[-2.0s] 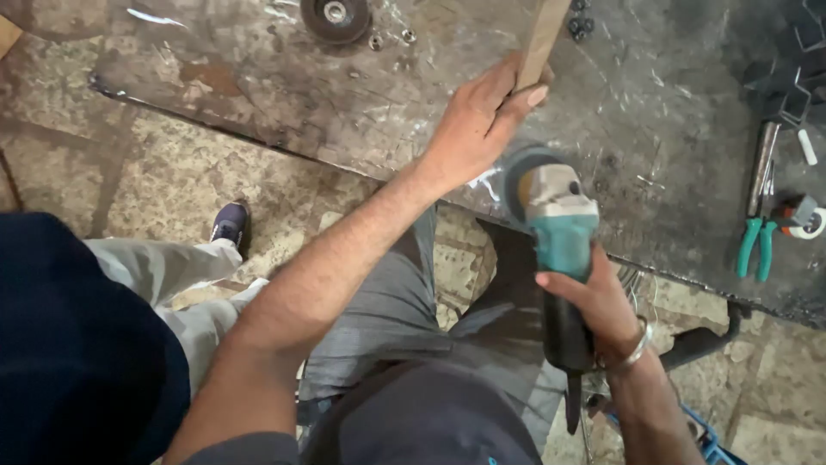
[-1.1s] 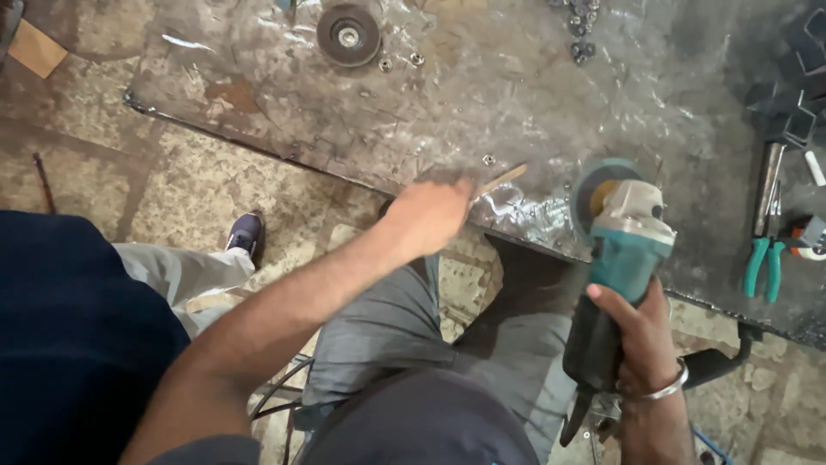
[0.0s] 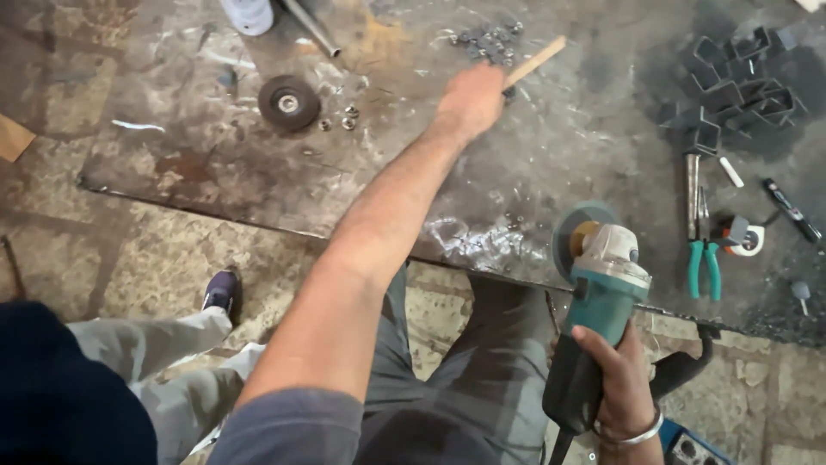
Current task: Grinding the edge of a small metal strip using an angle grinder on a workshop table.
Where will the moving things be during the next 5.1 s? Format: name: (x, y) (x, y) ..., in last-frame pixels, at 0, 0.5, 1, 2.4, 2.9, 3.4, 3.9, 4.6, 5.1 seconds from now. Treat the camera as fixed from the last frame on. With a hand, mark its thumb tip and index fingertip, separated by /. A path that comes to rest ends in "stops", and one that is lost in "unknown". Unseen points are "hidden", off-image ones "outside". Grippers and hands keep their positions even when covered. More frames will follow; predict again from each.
teal angle grinder: (599, 313) (600, 314) (597, 310) (556, 306) (553, 305) (556, 303) (510, 267) (484, 242) (481, 227)
flat wooden stick: (488, 90) (477, 101) (476, 110) (434, 111) (448, 111) (480, 130) (398, 119) (386, 120) (388, 119)
left hand: (499, 96)/(499, 84) (493, 104)/(494, 88) (493, 115)/(490, 107) (439, 113)/(461, 114) (453, 121)/(469, 132) (459, 152)/(480, 141) (398, 134)/(421, 130) (386, 142)/(406, 148) (387, 140)/(411, 146)
right hand: (581, 331)/(589, 308) (578, 332)/(591, 311) (576, 334)/(587, 307) (537, 334)/(545, 302) (535, 332)/(541, 299) (536, 329)/(549, 292) (490, 295)/(510, 255) (464, 267)/(484, 225) (460, 253)/(488, 217)

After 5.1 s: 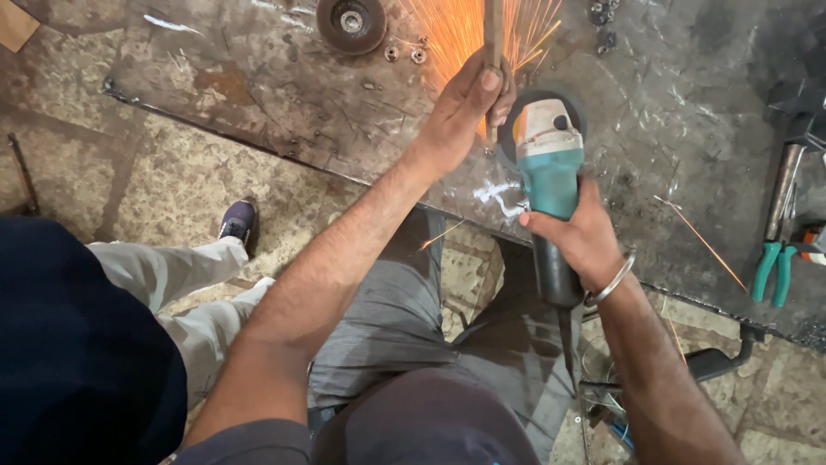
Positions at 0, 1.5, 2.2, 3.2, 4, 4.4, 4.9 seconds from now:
teal angle grinder: (551, 194) (548, 204) (560, 218) (553, 218) (565, 218) (560, 218) (559, 198)
flat wooden stick: (493, 54) (472, 58) (469, 59) (474, 59) (461, 59) stops
left hand: (491, 79)/(507, 91) (482, 92)/(493, 93) (486, 93)/(493, 93) (489, 85)/(494, 95) (475, 84)/(484, 90) stops
right hand: (525, 218)/(559, 184) (519, 225)/(548, 196) (533, 241)/(561, 212) (526, 242)/(561, 208) (538, 244)/(571, 214) (535, 242)/(568, 210) (534, 224)/(573, 190)

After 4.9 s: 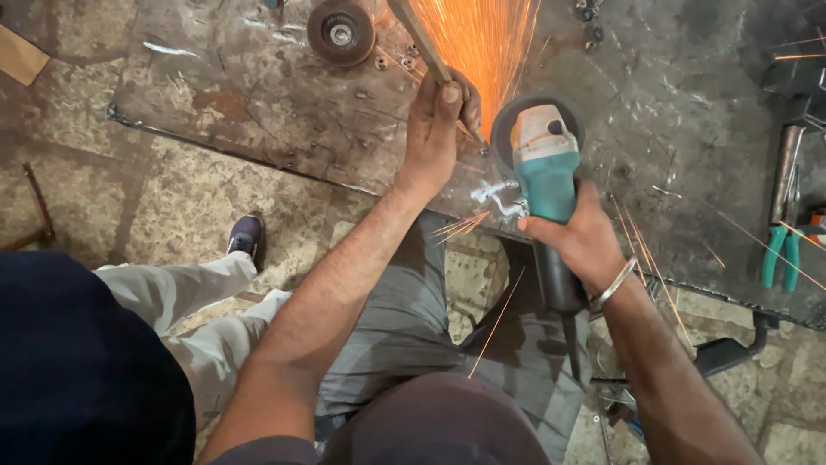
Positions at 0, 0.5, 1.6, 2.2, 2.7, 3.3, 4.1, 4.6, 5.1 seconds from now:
teal angle grinder: (549, 196) (550, 219) (595, 263) (594, 263) (568, 229) (553, 213) (555, 216) (550, 232) (548, 256)
flat wooden stick: (436, 67) (436, 67) (532, 66) (565, 61) (507, 57) (473, 65) (463, 64) (465, 68) (468, 75)
left hand: (453, 89)/(464, 95) (452, 90)/(464, 92) (531, 84)/(541, 73) (543, 70)/(601, 86) (513, 66)/(528, 77) (463, 70)/(481, 93) (458, 78)/(482, 85) (457, 86)/(481, 88) (458, 73)/(480, 73)
right hand: (525, 223)/(563, 187) (526, 247)/(562, 209) (566, 289)/(599, 240) (565, 288)/(599, 242) (541, 253)/(567, 214) (529, 241)/(558, 203) (532, 241)/(559, 204) (529, 258)/(552, 221) (530, 287)/(562, 240)

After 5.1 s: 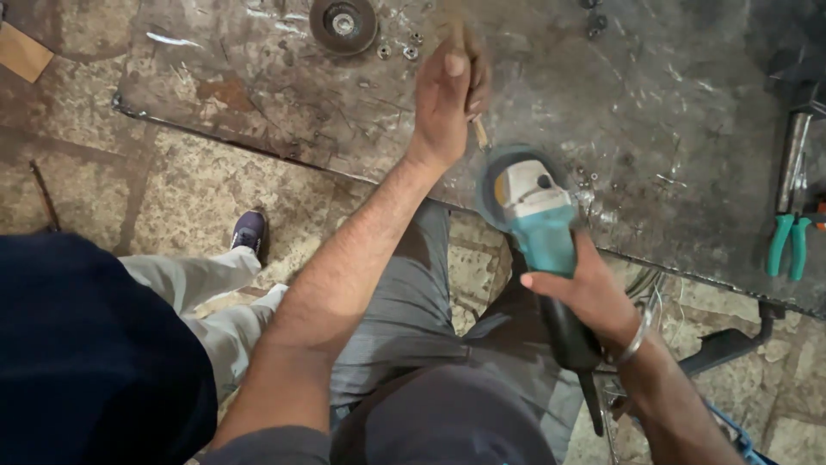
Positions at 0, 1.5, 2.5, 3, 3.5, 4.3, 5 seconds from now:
teal angle grinder: (547, 248) (546, 260) (572, 255) (553, 259) (536, 260) (556, 249) (560, 241)
flat wooden stick: (465, 65) (561, 44) (550, 35) (564, 43) (568, 44) (557, 44) (492, 40)
left hand: (454, 61)/(476, 63) (573, 9)/(552, 77) (558, 0)/(561, 61) (565, 16)/(558, 67) (570, 33)/(565, 78) (546, 27)/(544, 78) (480, 40)/(506, 75)
right hand: (529, 280)/(560, 233) (541, 297)/(540, 249) (562, 289)/(569, 247) (544, 296)/(549, 244) (526, 297)/(530, 244) (541, 279)/(549, 238) (534, 267)/(560, 226)

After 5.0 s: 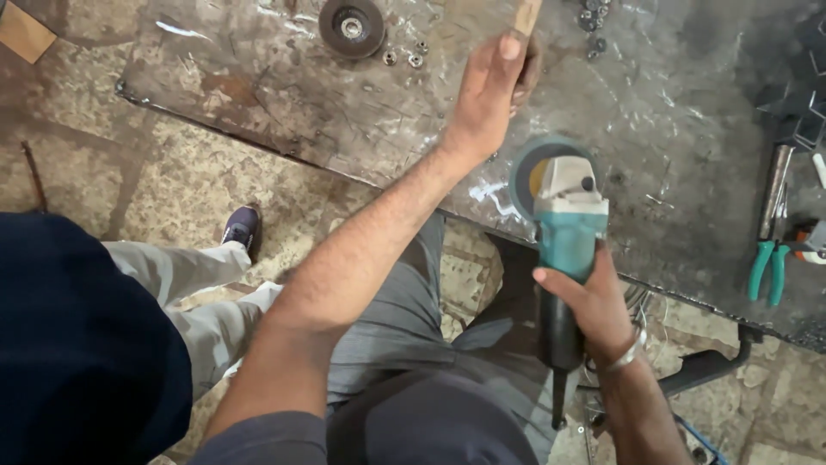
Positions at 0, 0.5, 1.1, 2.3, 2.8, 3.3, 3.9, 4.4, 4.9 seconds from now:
teal angle grinder: (568, 248) (581, 244) (592, 268) (594, 272) (595, 272) (591, 276) (639, 303) (665, 329) (662, 316)
flat wooden stick: (519, 45) (489, 35) (452, 50) (431, 126) (352, 89) (398, 99) (639, 4) (576, 80) (532, 117)
small steel nut: (494, 155) (494, 155) (494, 155) (494, 155) (468, 82) (445, 68) (428, 57) stops
small steel nut: hidden hidden hidden hidden hidden hidden hidden (600, 50) (552, 128)
left hand: (508, 44)/(528, 81) (502, 45)/outside (487, 58)/(498, 53) (454, 129)/(458, 120) (383, 85)/(391, 71) (420, 94)/(422, 78) (632, 22)/(611, 22) (589, 83)/(591, 75) (545, 125)/(534, 122)
right hand: (541, 272)/(568, 233) (553, 269)/(575, 235) (567, 287)/(590, 253) (569, 292)/(589, 265) (572, 290)/(591, 264) (568, 295)/(587, 268) (621, 321)/(619, 301) (646, 346)/(651, 327) (644, 335)/(647, 312)

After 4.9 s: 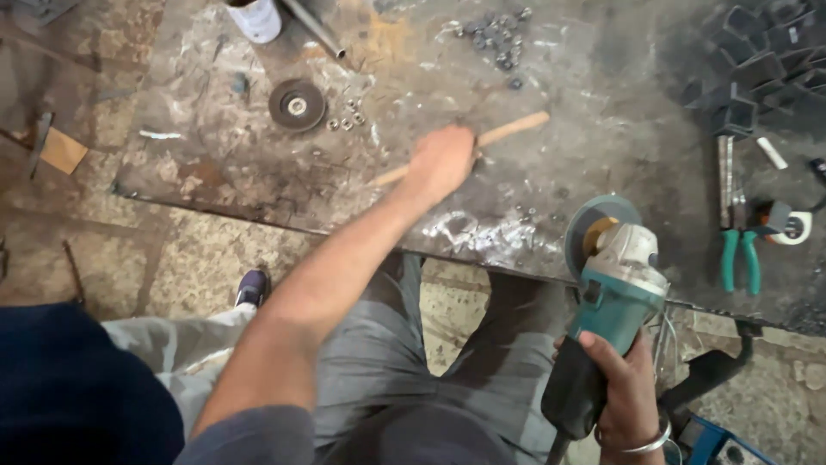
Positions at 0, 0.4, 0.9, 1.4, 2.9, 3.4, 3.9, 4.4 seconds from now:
teal angle grinder: (604, 314) (575, 317) (561, 315) (555, 315) (531, 289) (522, 286) (529, 285) (525, 277)
flat wooden stick: (461, 149) (444, 107) (466, 113) (464, 107) (489, 113) (468, 121) (478, 124) (501, 124)
small steel nut: (478, 155) (447, 190) (447, 190) (447, 190) hidden hidden hidden hidden
left hand: (473, 154)/(465, 153) (461, 111)/(458, 122) (468, 81)/(491, 118) (470, 96)/(492, 126) (521, 54)/(531, 94) (501, 83)/(543, 111) (512, 77)/(540, 109) (547, 75)/(585, 82)
right hand: (586, 335)/(595, 313) (557, 343)/(567, 308) (543, 344)/(559, 309) (535, 344)/(556, 303) (519, 321)/(536, 272) (512, 323)/(523, 273) (523, 322)/(529, 279) (522, 311)/(523, 269)

